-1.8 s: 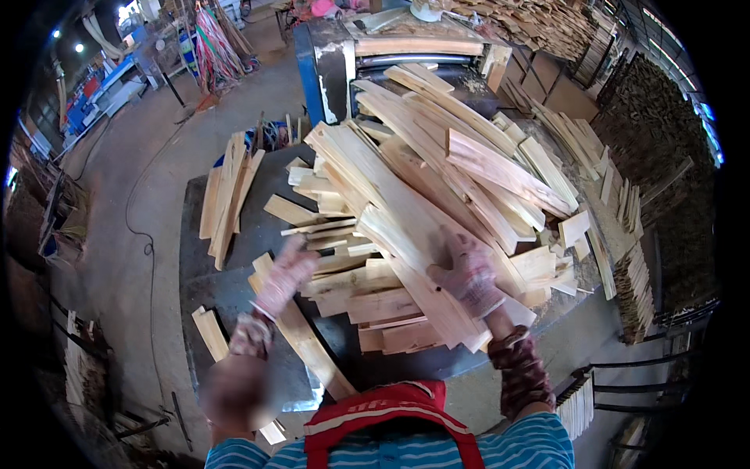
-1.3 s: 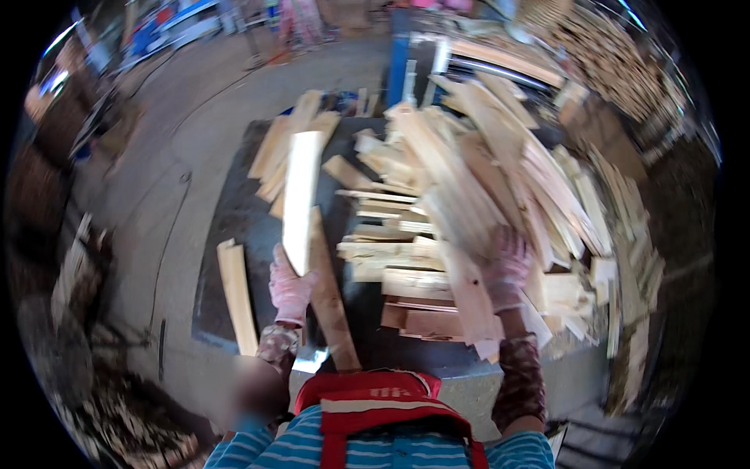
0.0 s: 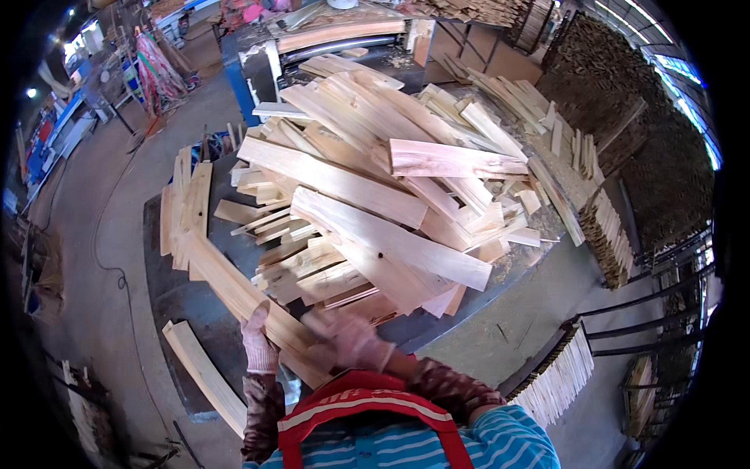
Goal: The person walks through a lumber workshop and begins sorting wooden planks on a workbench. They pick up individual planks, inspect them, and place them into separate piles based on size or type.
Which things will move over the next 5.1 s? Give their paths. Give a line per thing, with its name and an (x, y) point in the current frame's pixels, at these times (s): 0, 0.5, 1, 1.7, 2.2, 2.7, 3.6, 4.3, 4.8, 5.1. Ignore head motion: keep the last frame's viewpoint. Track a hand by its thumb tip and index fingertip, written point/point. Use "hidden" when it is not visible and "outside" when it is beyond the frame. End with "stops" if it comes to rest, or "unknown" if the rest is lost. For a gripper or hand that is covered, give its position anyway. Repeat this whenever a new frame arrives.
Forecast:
wide pale plank: (248, 303) (270, 322) (255, 315) stops
broad yellowish plank: (390, 238) (365, 244) (321, 266) (300, 220) (550, 165) (534, 93) hidden hidden hidden hidden
pinkish plank with dark streak: (457, 161) (457, 161) (457, 161) (457, 161) (457, 161) (489, 190) (363, 202) (307, 238) (187, 203) (187, 203)
long plank with orange grain: hidden hidden hidden hidden hidden hidden (461, 146) (411, 184) (350, 198) (301, 213)
left hand: (261, 310)/(262, 295) (271, 330)/(244, 332) (310, 273)/(310, 258) (309, 268)/(315, 262) (401, 226)/(389, 211) (405, 207)/(404, 207) (370, 264)/(367, 261) (314, 293)/(316, 292) (227, 214)/(223, 197) (315, 244)/(323, 236)
right hand: (315, 354)/(313, 313) (424, 291)/(438, 259) (355, 279)/(336, 289) (360, 331)/(376, 283) (530, 249)/(548, 231) (513, 167)/(508, 141) (453, 224)/(461, 181) (449, 228)/(443, 217) (380, 232)/(372, 226) (342, 268)/(344, 242)

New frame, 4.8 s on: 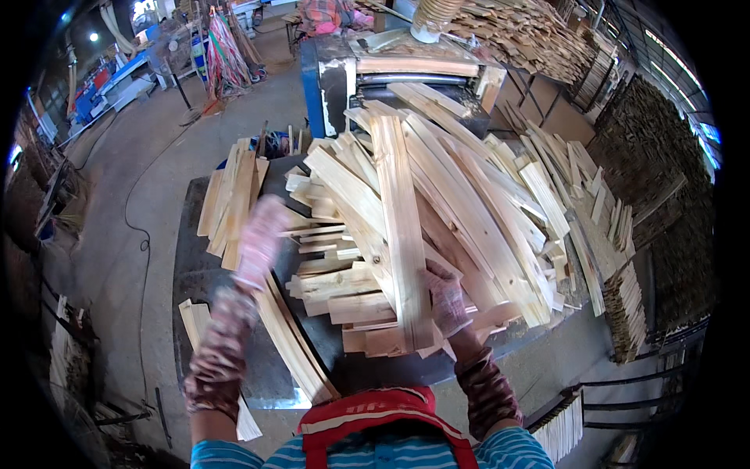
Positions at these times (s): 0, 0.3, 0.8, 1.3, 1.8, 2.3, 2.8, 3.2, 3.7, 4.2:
long plank with orange grain: (402, 232) (353, 236) (327, 269) (310, 296) (439, 199) (591, 258) (584, 266) stops
short smooth pale plank: hidden hidden hidden hidden hidden (566, 267) (566, 267) (567, 267) (604, 244) (457, 271)
left hand: (280, 220)/(278, 202) (360, 269)/(367, 262) (314, 271)/(347, 275) (316, 298)/(327, 296) (393, 292)/(384, 262) (382, 257)/(347, 251) (352, 254)/(338, 249) (361, 259)/(359, 253) (370, 256)/(368, 248) (464, 315)/(427, 277)
right hand: (422, 270)/(415, 262) (379, 295)/(385, 272) (461, 206)/(462, 185) (401, 248)/(406, 214) (433, 333)/(474, 289) (574, 311)/(587, 299) (590, 302)/(588, 303) (551, 263)/(557, 264) (598, 257)/(584, 246) (511, 333)/(520, 299)

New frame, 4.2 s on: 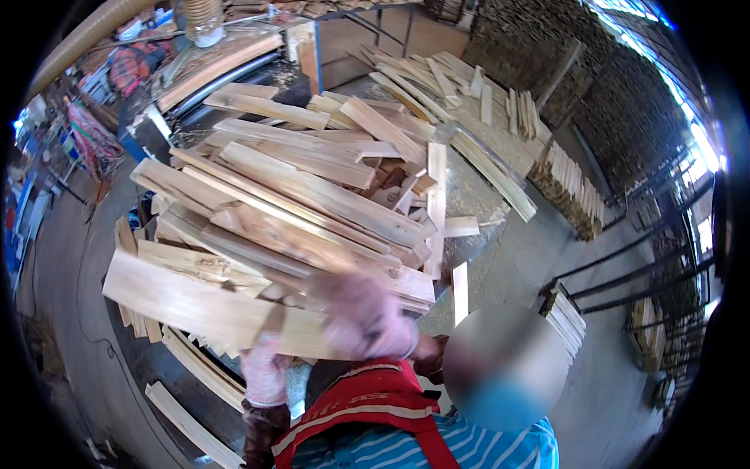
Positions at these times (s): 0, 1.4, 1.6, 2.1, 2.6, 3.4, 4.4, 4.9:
short smooth pale plank: (217, 305) (462, 330) (447, 325) (373, 331) (396, 328) (454, 311) (173, 412) (186, 416)
pinkish plank with dark grain: (435, 211) (477, 351) (444, 359) (375, 361) (401, 356) (510, 309) (211, 380) (215, 384)
small short plank: (461, 293) hidden hidden (413, 342) (428, 350) (463, 335) (200, 422) (208, 432)
left hand: (270, 334)/(246, 298) (450, 356)/(448, 359) (434, 356)/(431, 361) (369, 363)/(365, 363) (393, 362)/(391, 365) (466, 373)/(465, 348) (205, 423)/(197, 426) (215, 430)/(197, 428)
right hand: (335, 337)/(327, 297) (477, 374)/(456, 360) (442, 372)/(429, 372) (401, 359)/(413, 358) (423, 361)/(419, 361) (492, 359)/(483, 352) (220, 374)/(210, 364) (238, 366)/(226, 352)

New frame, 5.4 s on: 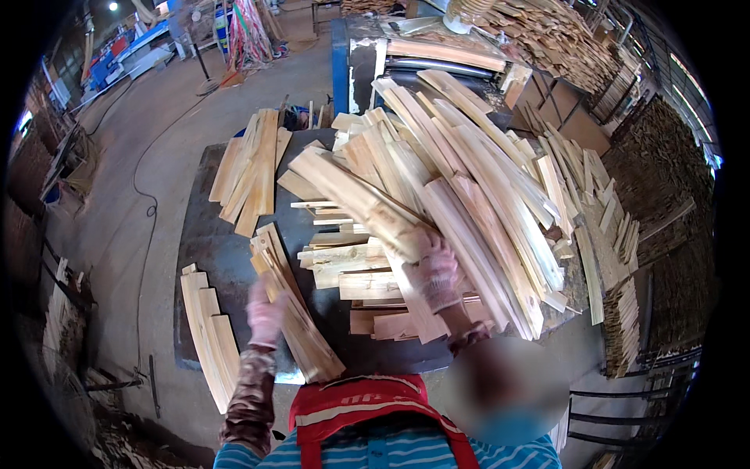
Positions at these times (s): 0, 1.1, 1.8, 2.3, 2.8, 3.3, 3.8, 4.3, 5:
tan plank with knots: (361, 202) (291, 256) (249, 306) (266, 257) (281, 290) (323, 304) (318, 302) (293, 312) (291, 312)
plain cream plank: hidden (348, 153) (283, 305) (289, 326) (289, 314) (289, 306) (286, 291) (227, 308) (227, 332)
left hand: (284, 294)/(267, 275) (272, 255)/(306, 252) (240, 304)/(245, 306) (270, 294)/(276, 289) (303, 330)/(289, 337) (280, 332)/(286, 333) (322, 342)/(297, 343) (275, 361)/(247, 360) (281, 333)/(257, 329)
right hand: (407, 263)/(420, 232) (371, 197)/(381, 175) (312, 335)/(306, 325) (295, 335)/(305, 286) (311, 356)/(322, 321) (339, 328)/(330, 325) (333, 331)/(328, 319) (316, 357)/(316, 325) (424, 317)/(436, 291)

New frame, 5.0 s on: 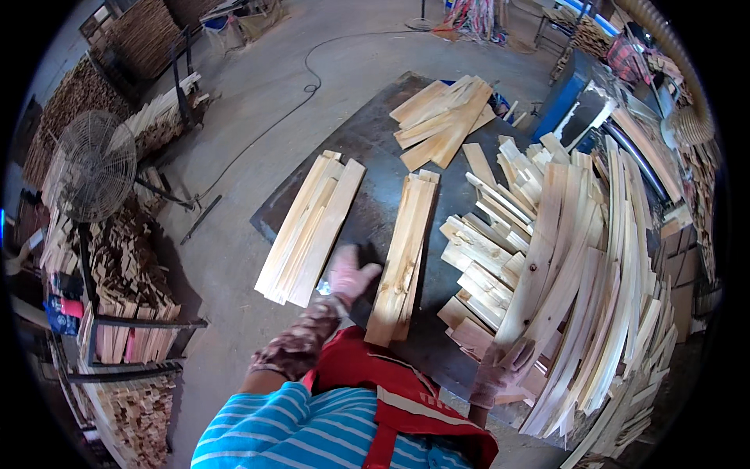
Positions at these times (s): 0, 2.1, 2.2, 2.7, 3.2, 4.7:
pale straight-grained plank: (560, 276) (478, 243) (450, 228) (372, 224) (341, 219) (341, 219)
narrow pale plank: (571, 334) (577, 317) (563, 285) (430, 225) (439, 239) (433, 253)
long plank with round dark knots: (533, 258) (533, 258) (533, 258) (533, 258) (533, 258) (410, 216)
long whitish plank: hidden hidden hidden hidden (549, 279) (525, 244)
left hand: (377, 268)/(358, 248) (452, 238)/(471, 268) (433, 230)/(444, 245) (366, 242)/(360, 241) (407, 249)/(407, 223) (375, 236)/(398, 245)
right hand: (498, 349)/(527, 337) (541, 392)/(563, 370) (527, 382)/(547, 361) (408, 295)/(429, 275) (417, 296)/(433, 281) (496, 332)/(528, 312)

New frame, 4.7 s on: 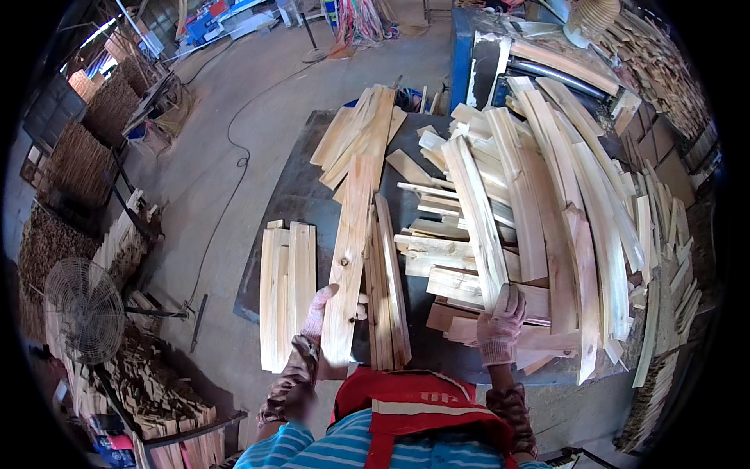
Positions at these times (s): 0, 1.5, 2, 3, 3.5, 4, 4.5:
long plank with round dark knots: (348, 258) (349, 248) (371, 272) hidden hidden hidden hidden
light tan plank: (518, 193) (522, 190) (514, 219) (357, 246) (327, 286) (297, 283) (297, 283)
pale plank with one knot: hidden hidden hidden (578, 249) (439, 208) (377, 147) (377, 147)
short yellowish plank: hidden hidden hidden hidden hidden (342, 288) (326, 274)
left hand: (330, 287)/(357, 284) (348, 285)/(351, 278) (369, 293)/(355, 275) (361, 284)/(361, 284) (331, 306)/(345, 303) (348, 304)/(355, 301) (331, 308)/(324, 302)
right hand: (490, 315)/(510, 284) (518, 265)/(530, 237) (529, 276)/(533, 256) (566, 318)/(587, 294) (429, 182)/(426, 195) (428, 292)/(423, 283) (563, 319)/(587, 302)

